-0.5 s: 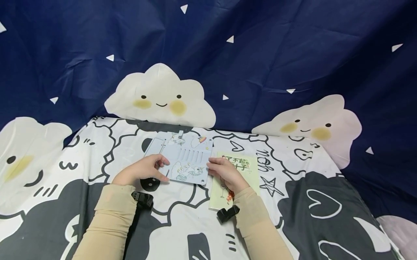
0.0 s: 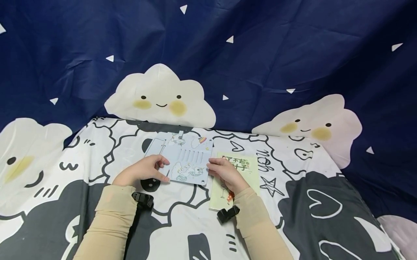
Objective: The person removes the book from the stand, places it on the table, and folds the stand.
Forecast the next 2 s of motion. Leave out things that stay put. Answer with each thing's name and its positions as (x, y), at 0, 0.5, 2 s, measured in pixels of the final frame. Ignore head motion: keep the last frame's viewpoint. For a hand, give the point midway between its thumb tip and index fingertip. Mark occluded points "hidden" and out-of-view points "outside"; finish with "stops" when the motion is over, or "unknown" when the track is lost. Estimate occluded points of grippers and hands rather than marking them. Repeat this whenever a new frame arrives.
left hand: (174, 172) (181, 164) (189, 137)

